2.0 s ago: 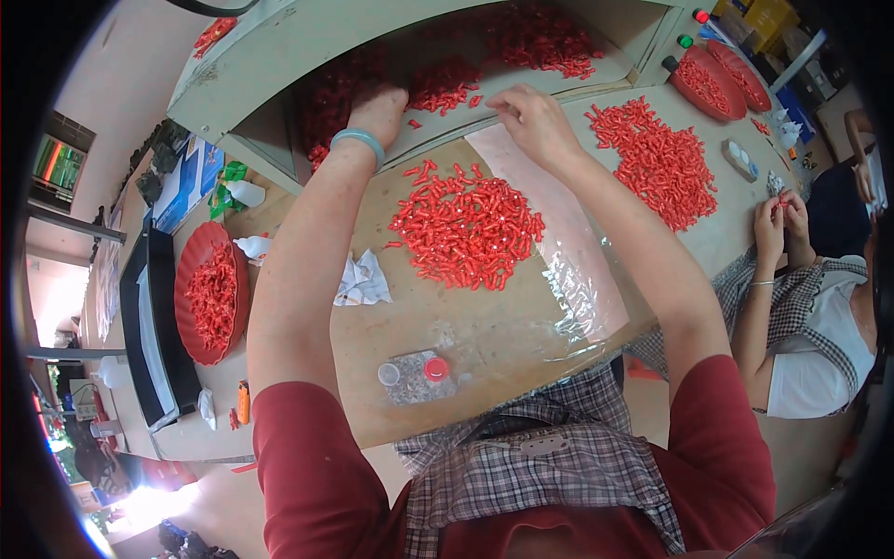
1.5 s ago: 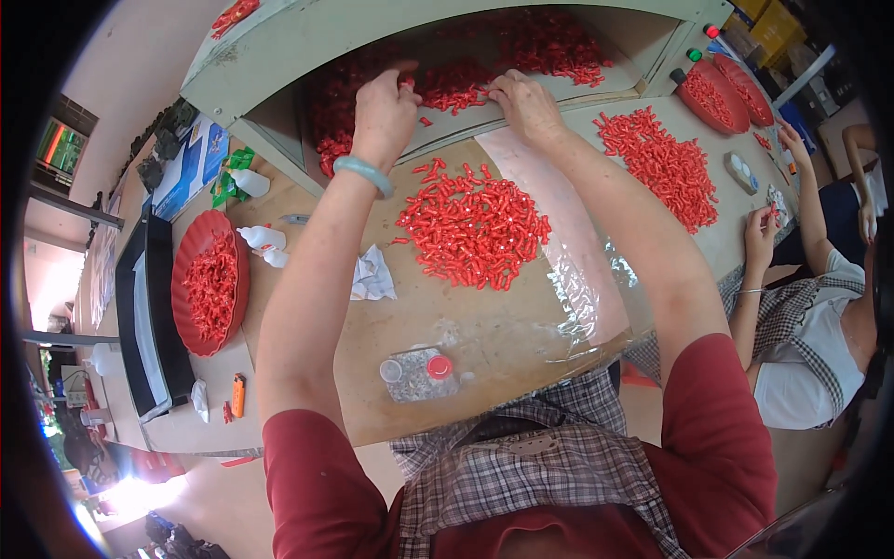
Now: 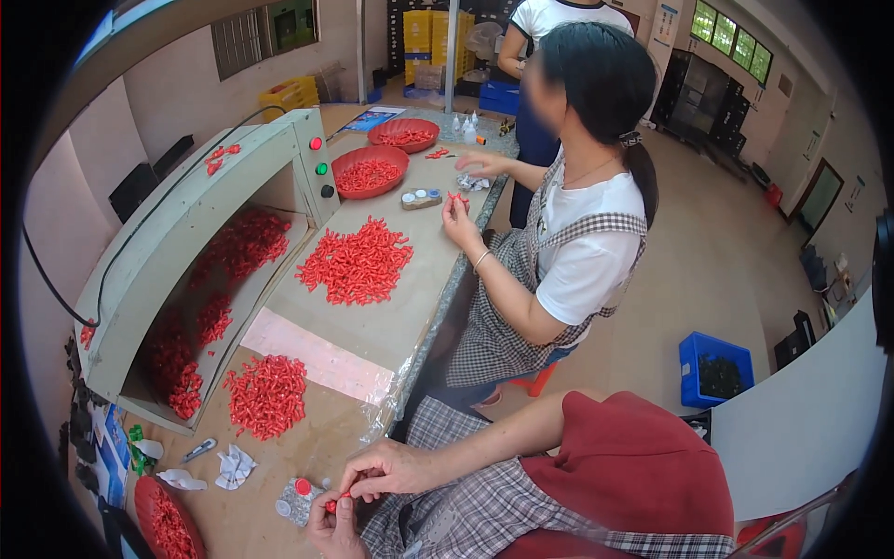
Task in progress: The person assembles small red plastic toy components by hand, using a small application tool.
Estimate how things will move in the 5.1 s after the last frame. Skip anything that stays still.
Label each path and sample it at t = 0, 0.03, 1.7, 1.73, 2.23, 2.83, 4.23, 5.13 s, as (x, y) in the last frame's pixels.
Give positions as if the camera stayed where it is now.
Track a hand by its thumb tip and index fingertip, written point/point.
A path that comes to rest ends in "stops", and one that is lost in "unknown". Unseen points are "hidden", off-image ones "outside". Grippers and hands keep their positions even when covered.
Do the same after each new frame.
red plastic toy torso: (331, 506) (332, 506) hidden hidden hidden (320, 483) (364, 445) (343, 480)
small red plastic toy limb: (345, 495) (346, 495) (374, 504) (373, 504) (377, 333) (431, 259) (364, 389) (358, 457)
left hand: (343, 497)/(341, 494) (341, 497)/(340, 497) outside/(209, 543) outside/(211, 548) outside (311, 485)/(304, 455) (374, 448)/(372, 425) (355, 464)/(348, 460)
right hand: (353, 492)/(347, 491) (353, 492)/(347, 491) (381, 498)/(381, 498) (381, 497)/(380, 497) (387, 332)/(378, 335) (440, 261)/(435, 262) (374, 379)/(367, 383) (363, 448)/(357, 451)

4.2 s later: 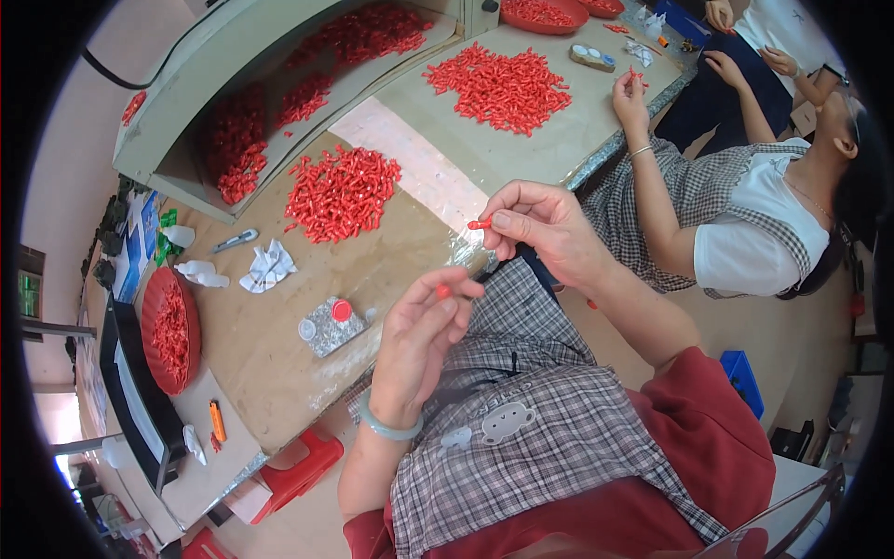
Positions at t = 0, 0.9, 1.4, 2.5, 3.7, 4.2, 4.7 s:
red plastic toy torso: (443, 292) (394, 324) (367, 356) (348, 381) (342, 371) (343, 360) (362, 355)
small red plastic toy limb: (479, 224) (425, 302) (394, 307) (348, 306) (346, 304) (354, 315) (368, 348)
left hand: (455, 300)/(463, 270) (419, 310)/(412, 301) (365, 367)/(366, 318) (350, 390)/(339, 376) (329, 377)/(342, 357) (340, 368)/(339, 347) (360, 364)/(357, 344)
right hand: (499, 216)/(486, 218) (437, 293)/(428, 293) (402, 297)/(396, 297) (370, 298)/(351, 299) (371, 295)/(348, 298) (359, 307)/(354, 305) (374, 337)/(373, 336)

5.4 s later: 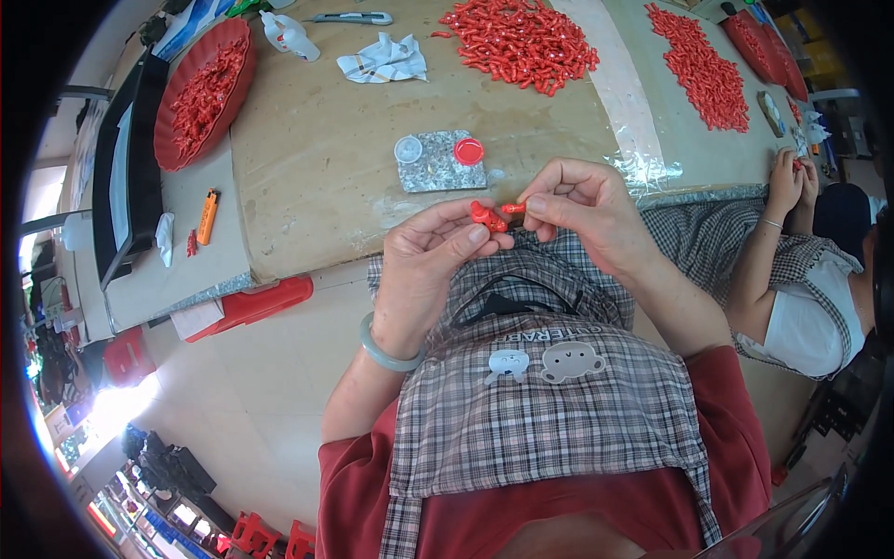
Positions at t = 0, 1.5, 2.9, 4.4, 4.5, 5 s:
red plastic toy torso: (487, 217) (499, 241) (498, 244) (476, 225) (479, 225) (483, 234)
small red plastic toy limb: (513, 208) hidden hidden (495, 218) hidden hidden
left hand: (478, 228)/(487, 199) (491, 249)/(498, 227) (494, 254)/(499, 231) (470, 231)/(469, 205) (470, 231)/(473, 204) (474, 232)/(480, 206)
right hand: (531, 201)/(522, 201) (528, 248)/(525, 238) (526, 260)/(522, 243) (495, 229)/(499, 207) (497, 224)/(501, 208) (501, 226)/(503, 215)

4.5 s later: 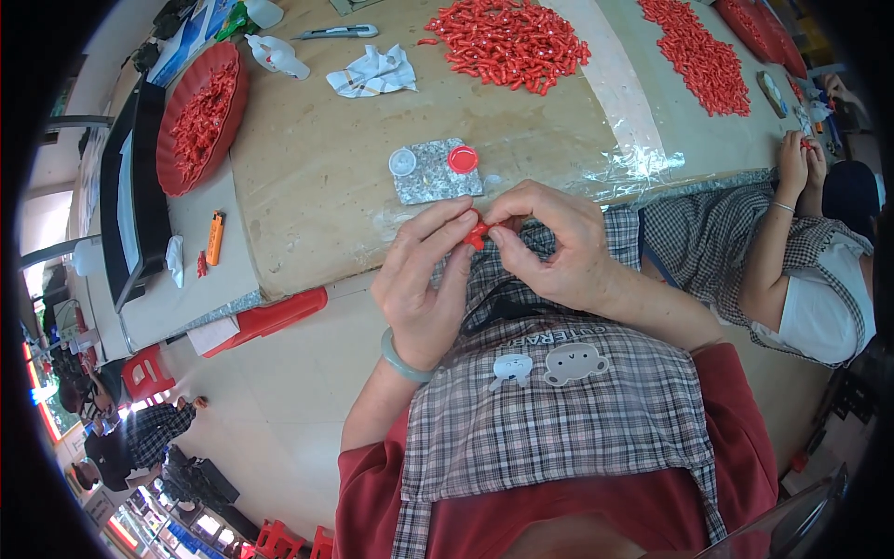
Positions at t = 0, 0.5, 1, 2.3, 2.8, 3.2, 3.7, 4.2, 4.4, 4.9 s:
red plastic toy torso: (476, 235) (481, 243) (485, 243) (470, 223) (482, 228) (486, 237) (486, 234) (491, 235) (493, 244) (435, 230)
right hand: (495, 232)/(496, 217) (499, 233)/(499, 223) (500, 234)/(502, 225) (510, 232)/(499, 204) (504, 241)/(504, 219) (505, 249)/(506, 231) (505, 245)/(505, 226) (506, 214)/(488, 217) (491, 221)/(474, 229) (582, 32)/(568, 22)

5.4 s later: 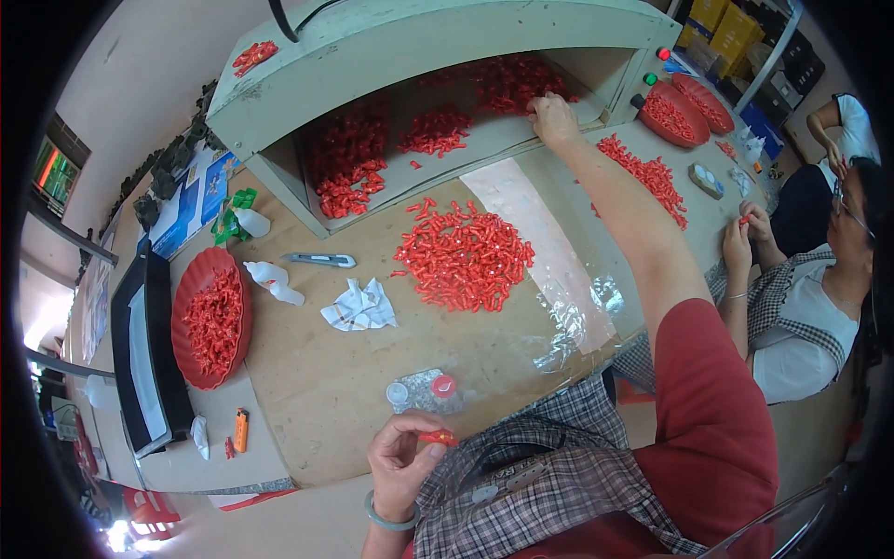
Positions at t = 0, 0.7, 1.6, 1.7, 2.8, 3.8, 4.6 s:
red plastic toy torso: (440, 437) (452, 445) (458, 446) (458, 446) (450, 445) (466, 436) (462, 431)
small red plastic toy limb: hidden (494, 237) (474, 435) (474, 435) (436, 161) hidden hidden
left hand: (444, 446)/(433, 429) (455, 451)/(447, 432) (466, 441)/(462, 431) (465, 441)/(461, 430) (460, 449)/(457, 431) (471, 445)/(472, 422) (467, 441)/(465, 418)
right hand: (535, 115)/(534, 109) (504, 232)/(497, 236) (475, 425)/(464, 413) (475, 425)/(464, 414) (440, 170)/(442, 162) (553, 109)/(545, 104) (535, 112)/(530, 109)

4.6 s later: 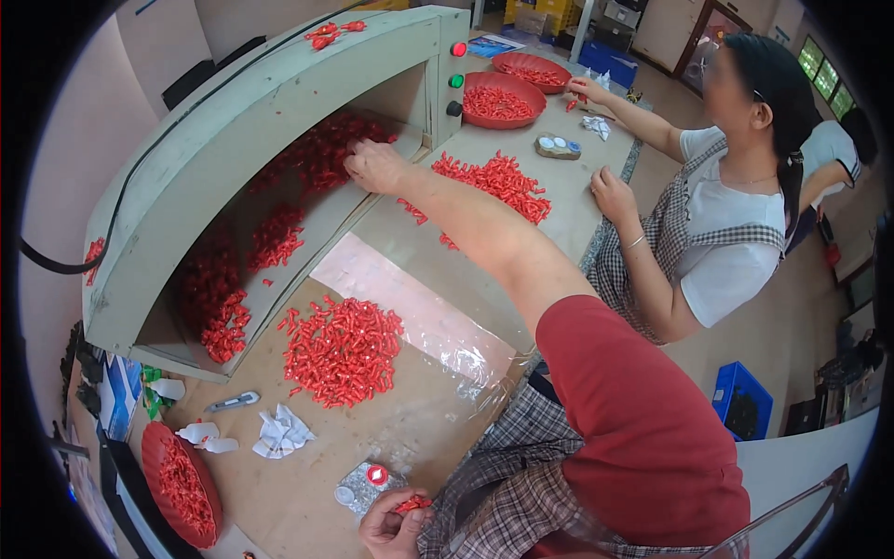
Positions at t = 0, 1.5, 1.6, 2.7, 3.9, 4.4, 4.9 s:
red plastic toy torso: (412, 504) (401, 526) (403, 525) (400, 518) (419, 511) stops
small red plastic toy limb: hidden hidden hidden hidden hidden (371, 172) (343, 193)
left hand: (421, 512)/(409, 492) (418, 521)/(411, 511) (418, 520)/(411, 511) (409, 514)/(403, 508) (434, 510)/(424, 499) stops
right hand: (357, 172)/(352, 171) (413, 505)/(401, 502) (414, 505)/(402, 503) (410, 497)/(403, 496) (382, 163)/(377, 161) (381, 171)/(376, 167) (349, 185)/(342, 189)

